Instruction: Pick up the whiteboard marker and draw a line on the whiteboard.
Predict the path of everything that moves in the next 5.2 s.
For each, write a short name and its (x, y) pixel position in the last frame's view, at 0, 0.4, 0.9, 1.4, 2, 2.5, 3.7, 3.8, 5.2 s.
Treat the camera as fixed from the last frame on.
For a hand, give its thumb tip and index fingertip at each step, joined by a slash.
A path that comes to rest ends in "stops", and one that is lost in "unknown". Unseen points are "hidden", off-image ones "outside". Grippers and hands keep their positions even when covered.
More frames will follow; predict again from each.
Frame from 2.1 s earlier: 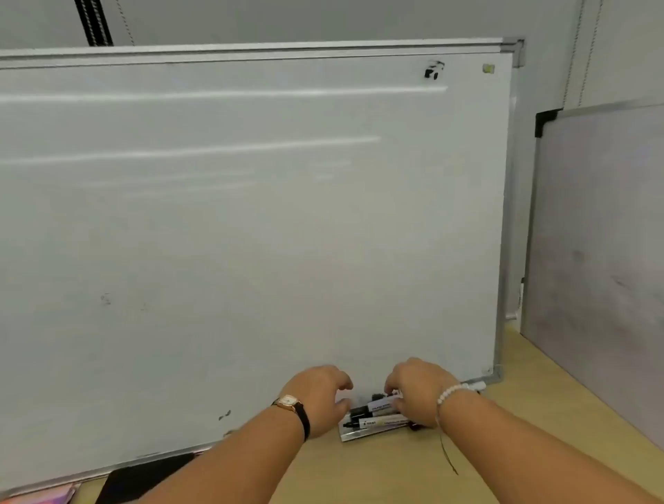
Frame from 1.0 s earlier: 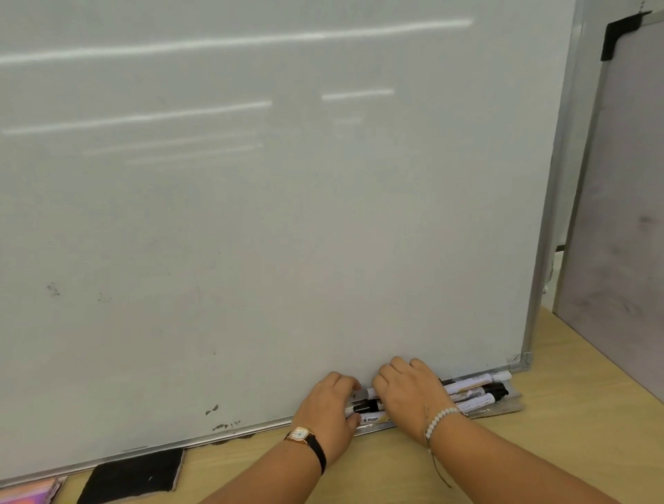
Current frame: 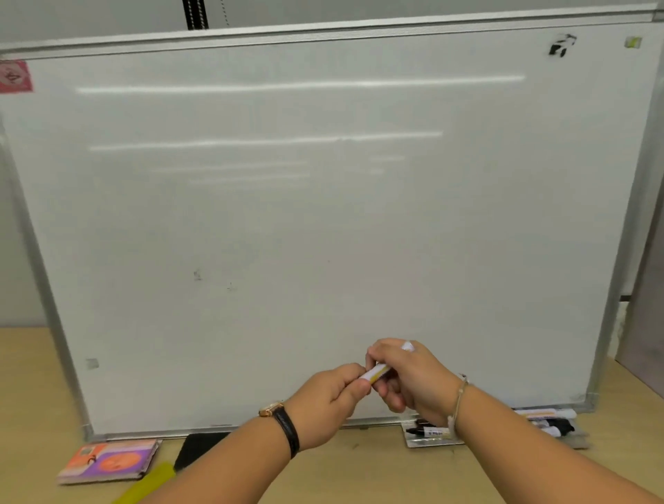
white whiteboard marker with black cap: (380, 370) (334, 344) (312, 316) (332, 307) (354, 305) (373, 298) (391, 319) (389, 307) (312, 348)
left hand: (367, 376)/(375, 392) (271, 345)/(274, 341) (253, 336)/(266, 298) (266, 307)/(271, 275) stops
right hand: (368, 352)/(371, 373) (322, 344)/(317, 339) (301, 316)/(297, 299) (321, 305)/(317, 290) (346, 300)/(339, 290) (365, 291)/(360, 285) (383, 304)/(376, 309) (380, 296)/(374, 295) (302, 347)/(297, 336)

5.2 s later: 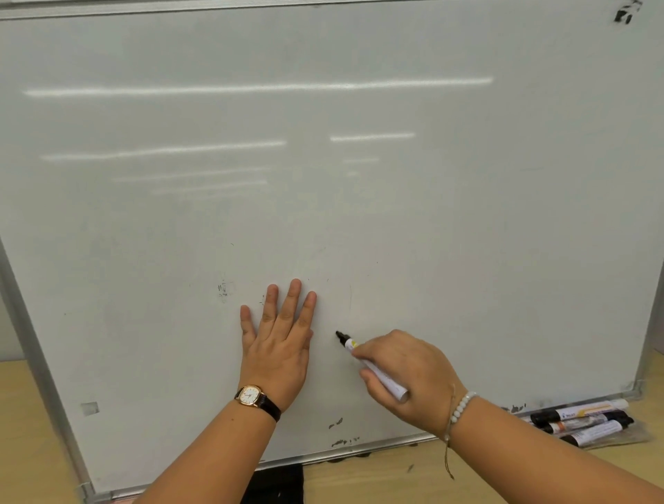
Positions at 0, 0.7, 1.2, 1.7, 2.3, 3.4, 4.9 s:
white whiteboard marker with black cap: (373, 367) (400, 382) (427, 357) (431, 375) (451, 368) (407, 372) (379, 421)
left hand: (304, 324)/(307, 286) (302, 327)/(306, 287) (302, 329)/(309, 288) (302, 330)/(309, 289) (302, 330)/(309, 289) (302, 334)/(308, 293) (299, 339)/(307, 298)
right hand: (362, 368)/(352, 354) (389, 381)/(379, 367) (418, 351)/(405, 341) (419, 364)/(409, 358) (440, 356)/(429, 352) (393, 364)/(387, 364) (368, 421)/(360, 409)

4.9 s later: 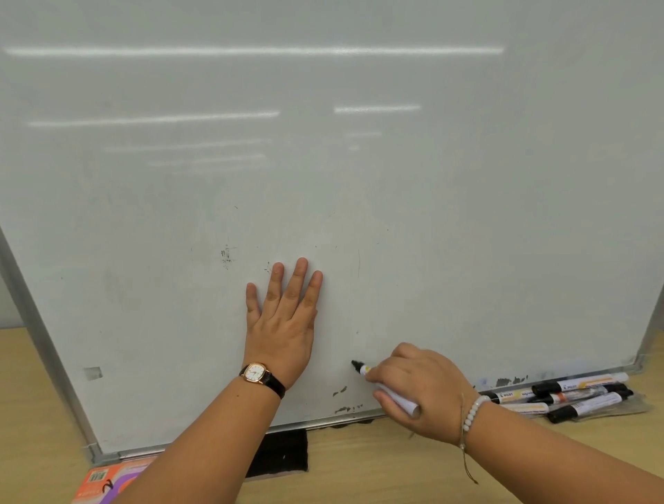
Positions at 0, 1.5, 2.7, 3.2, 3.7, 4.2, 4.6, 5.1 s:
white whiteboard marker with black cap: (386, 389) (443, 337) (464, 368) (479, 374) (464, 397) (458, 377) (448, 399) (430, 373)
right hand: (375, 388)/(367, 377) (433, 328)/(421, 322) (450, 359)/(443, 362) (464, 366)/(461, 369) (450, 390)/(450, 393) (443, 369)/(442, 371) (431, 391)/(435, 399) (415, 367)/(412, 362)

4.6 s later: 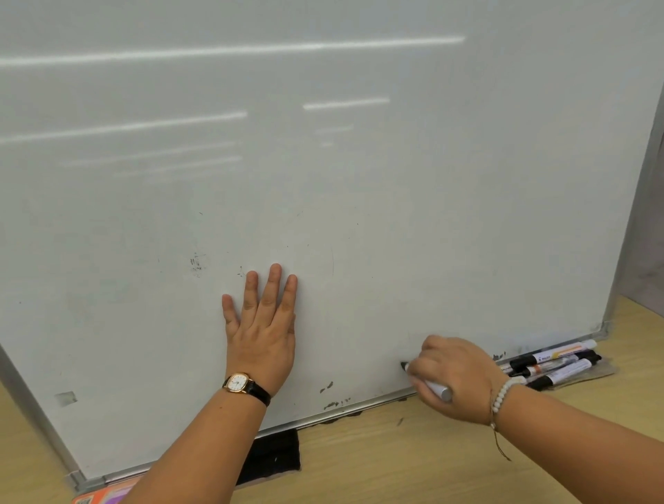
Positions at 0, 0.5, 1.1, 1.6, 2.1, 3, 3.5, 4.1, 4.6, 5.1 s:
white whiteboard marker with black cap: (428, 382) (409, 360) (373, 285) (355, 298) (381, 329) (409, 367) (428, 366) (423, 428) (431, 464) (471, 487)
left hand: (283, 315)/(289, 269) (283, 315)/(288, 270) (279, 318)/(288, 272) (282, 315)/(288, 271) (282, 317)/(289, 272) (282, 318)/(289, 272) (307, 343)/(318, 326) (366, 477)/(355, 410) (391, 481)/(402, 439) (449, 493)/(436, 465)
right hand: (412, 377)/(417, 384) (395, 355)/(391, 351) (362, 275)/(355, 269) (343, 291)/(335, 283) (370, 325)/(364, 318) (401, 365)/(399, 361) (413, 364)/(410, 361) (423, 410)/(409, 427) (457, 465)/(431, 471) (463, 486)/(447, 478)

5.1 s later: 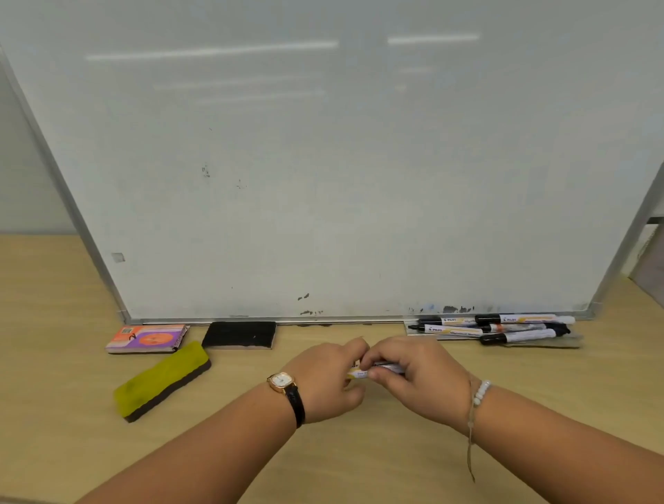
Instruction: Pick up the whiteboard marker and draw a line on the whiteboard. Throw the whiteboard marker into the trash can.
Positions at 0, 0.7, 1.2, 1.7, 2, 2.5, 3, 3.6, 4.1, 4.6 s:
white whiteboard marker with black cap: (370, 371) (236, 425) outside outside outside hidden hidden hidden hidden hidden
white whiteboard marker with black tip: (448, 329) (448, 329) (448, 329) (448, 329) (448, 329) (448, 329) (448, 329) (448, 329) (428, 327) (438, 343)
left hand: (363, 379)/(361, 360) (237, 421)/(249, 401) outside outside outside (271, 430)/(285, 407) (399, 354)/(400, 333) (407, 346)/(377, 298) (377, 339)/(349, 289) (378, 338)/(350, 289)
right hand: (365, 369)/(357, 362) (274, 434)/(286, 393) (209, 437)/(237, 395) (215, 435)/(245, 395) (217, 436)/(246, 395) (321, 404)/(333, 381) (454, 373)/(449, 367) (440, 349)/(436, 329) (432, 341)/(424, 327) (404, 345)/(413, 325)

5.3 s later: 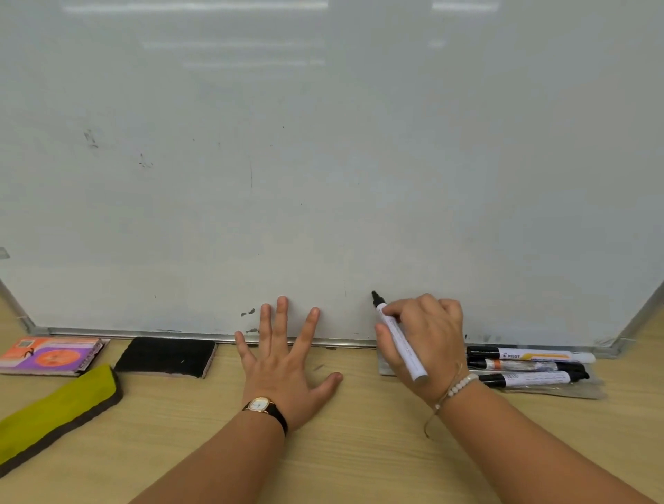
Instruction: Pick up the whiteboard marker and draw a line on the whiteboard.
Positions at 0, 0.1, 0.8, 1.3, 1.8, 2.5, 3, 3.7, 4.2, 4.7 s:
white whiteboard marker with black tip: (399, 338) (399, 351) (441, 333) (436, 373) (449, 349) (448, 369) (459, 350) (476, 363) (500, 346) (492, 330)
right hand: (378, 321)/(383, 312) (378, 337)/(383, 328) (419, 317)/(423, 309) (414, 357)/(420, 351) (427, 332)/(431, 327) (427, 351)/(434, 347) (438, 333)/(443, 326) (455, 343)/(461, 340) (477, 327)/(481, 324) (470, 308)/(472, 307)

